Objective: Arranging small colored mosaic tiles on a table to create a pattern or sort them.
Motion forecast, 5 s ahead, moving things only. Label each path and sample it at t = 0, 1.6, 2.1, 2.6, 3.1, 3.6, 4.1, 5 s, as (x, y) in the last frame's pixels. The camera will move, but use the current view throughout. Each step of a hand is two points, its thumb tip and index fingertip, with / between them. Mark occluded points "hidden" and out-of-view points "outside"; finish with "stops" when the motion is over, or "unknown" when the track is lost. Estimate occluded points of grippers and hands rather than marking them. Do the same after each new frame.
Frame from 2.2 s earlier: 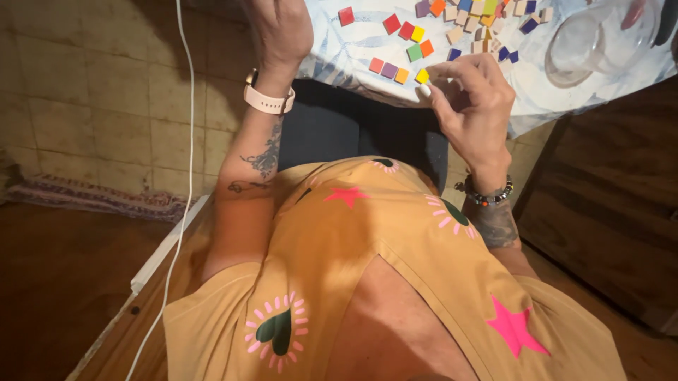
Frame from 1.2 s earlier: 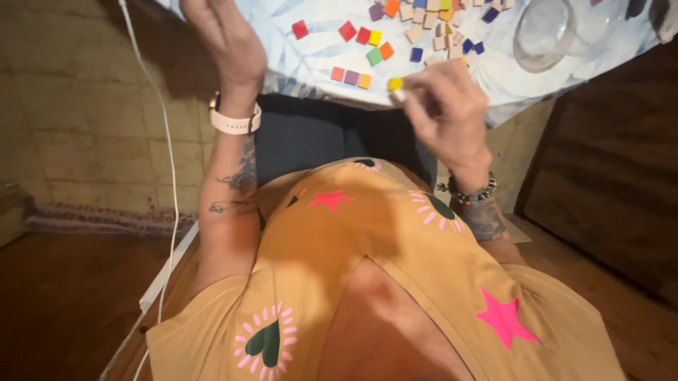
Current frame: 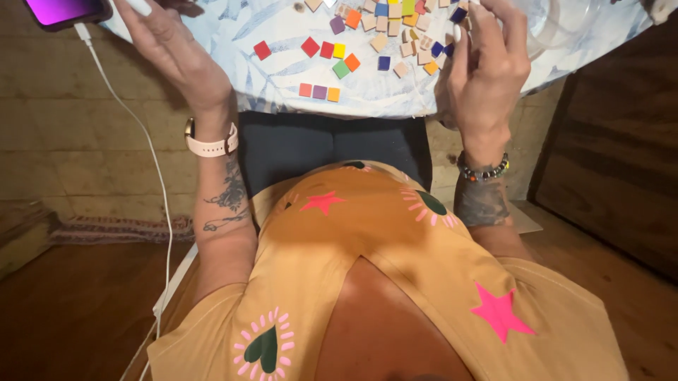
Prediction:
dark blue mosaic tile: (458, 16) (343, 93) (344, 99) stops
right hand: (470, 26)/(473, 7) (352, 98)/(354, 90) (379, 123)/(389, 123) (419, 116)/(430, 132) (373, 52)/(401, 50) (396, 37)/(402, 41) (463, 18)/(461, 24) (402, 19)/(406, 13)

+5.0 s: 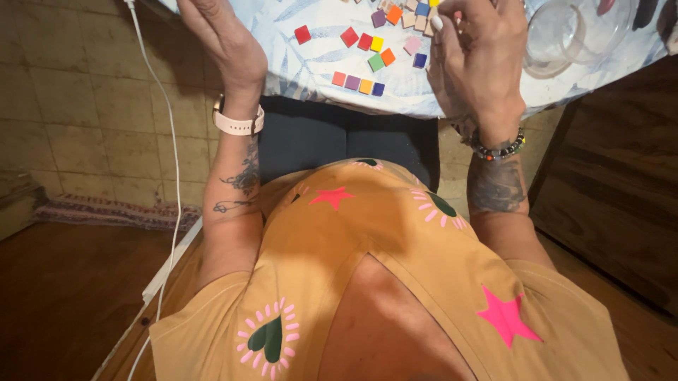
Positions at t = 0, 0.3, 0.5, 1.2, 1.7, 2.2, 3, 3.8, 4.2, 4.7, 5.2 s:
red mosaic tile: (457, 17) (432, 49) (411, 77) (429, 75) hidden hidden hidden hidden hidden hidden hidden
left hand: outside (197, 1)/outside outside outside outside outside outside outside outside outside outside
right hand: (445, 17)/(450, 11) (443, 41)/(444, 52) (405, 80)/(426, 75) (425, 72)/(440, 68) (439, 27)/(447, 14) (413, 22)/(423, 12) outside outside outside outside outside

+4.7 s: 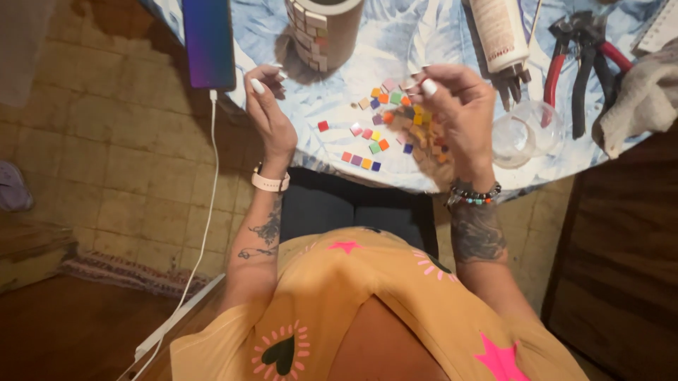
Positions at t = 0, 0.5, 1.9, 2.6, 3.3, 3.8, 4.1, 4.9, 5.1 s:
red mosaic tile: (420, 80) (411, 102) hidden hidden hidden hidden (414, 110) stops
dark red mosaic tile: hidden hidden hidden hidden (410, 72) (439, 64) (442, 114) (442, 114) hidden
left hand: (256, 85)/(277, 74) (257, 88)/(277, 76) (254, 85)/(278, 75) (256, 82)/(280, 75) (262, 84)/(284, 77) (263, 87)/(285, 78) (265, 88)/(287, 80) stops
right hand: (422, 87)/(423, 72) (420, 103)/(415, 98) (401, 81)/(413, 67) (399, 87)/(412, 76) (416, 68)/(417, 65) (440, 66)/(444, 58) (465, 99)/(458, 95) (485, 108)/(473, 98) (449, 105)/(442, 99)

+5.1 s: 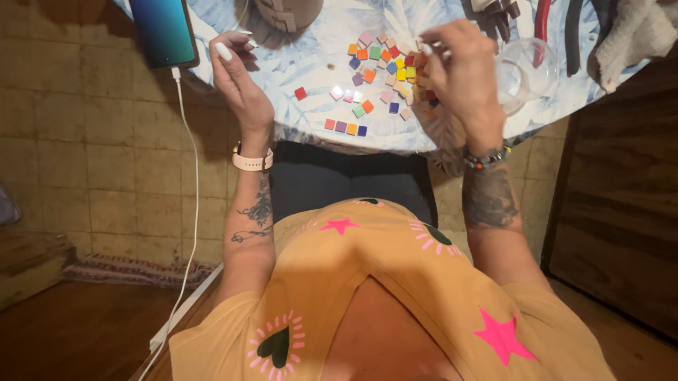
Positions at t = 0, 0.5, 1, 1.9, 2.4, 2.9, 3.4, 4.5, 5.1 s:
yellow mosaic tile: hidden hidden (399, 25) (424, 18) hidden hidden hidden hidden (434, 68)
purple mosaic tile: hidden hidden hidden hidden hidden hidden (406, 55) (391, 86) (378, 130)
left hand: (221, 51)/(248, 40) (219, 49)/(246, 38) (220, 48)/(247, 37) (223, 49)/(250, 40) (223, 49)/(249, 40) (222, 51)/(248, 41) (223, 51)/(251, 42) (223, 54)/(244, 43) (227, 60)/(230, 37)
right hand: (433, 46)/(425, 39) (390, 44)/(400, 39) (407, 22)/(404, 20) (428, 20)/outside (421, 48)/(428, 42) (398, 53)/(410, 50) (406, 61)/(417, 61) (385, 92)/(415, 58) (379, 131)/(402, 93)

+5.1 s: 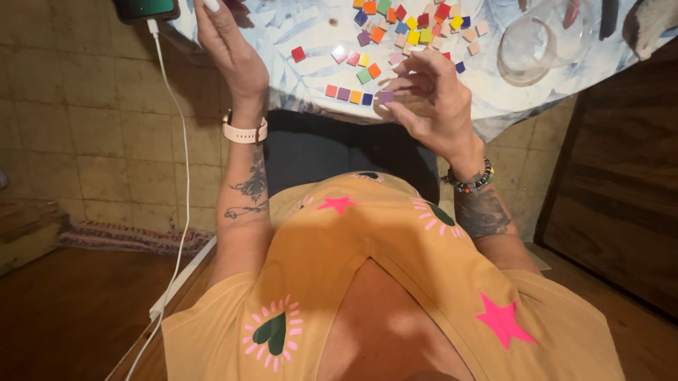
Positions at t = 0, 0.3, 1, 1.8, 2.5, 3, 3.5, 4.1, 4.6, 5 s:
dark blue mosaic tile: (367, 99) (367, 99) (367, 99) (367, 99) (367, 99) (367, 99) (367, 99) (452, 67) hidden hidden
dark blue mosaic tile: (403, 72) (403, 72) (403, 72) (403, 72) (403, 72) (403, 72) (403, 72) (403, 72) (389, 84) (367, 98)
purple mosaic tile: (387, 96) (472, 17) (483, 9) (477, 12) (471, 14) (469, 16) (463, 23) stops
right hand: (387, 97)/(416, 53) (470, 13)/outside (482, 6)/outside (473, 11)/outside (473, 15)/outside (472, 16)/outside (379, 109)/(390, 85) (451, 73)/(468, 63) (386, 90)/(405, 84) (371, 105)/(383, 94)

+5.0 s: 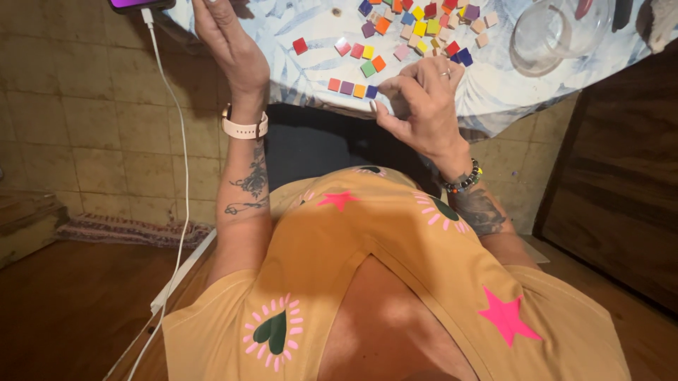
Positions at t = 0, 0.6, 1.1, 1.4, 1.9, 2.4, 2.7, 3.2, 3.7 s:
pile of colored mosaic tiles: (420, 28) (420, 28) (420, 28) (424, 32) (407, 27) (416, 27) (416, 25) outside hidden
left hand: (213, 6)/outside (213, 2)/outside (253, 17)/(257, 21) (286, 53)/(289, 52) (351, 28)/(355, 20) (344, 76)/(375, 89) (357, 62)/(370, 75) (391, 17)/outside outside
right hand: (375, 99)/(388, 88) (382, 100)/(390, 87) (491, 92)/(514, 73) (432, 90)/(475, 32) (427, 39)/(446, 10) (419, 104)/(407, 92) (409, 79)/(409, 72) (441, 48)/outside (396, 3)/outside

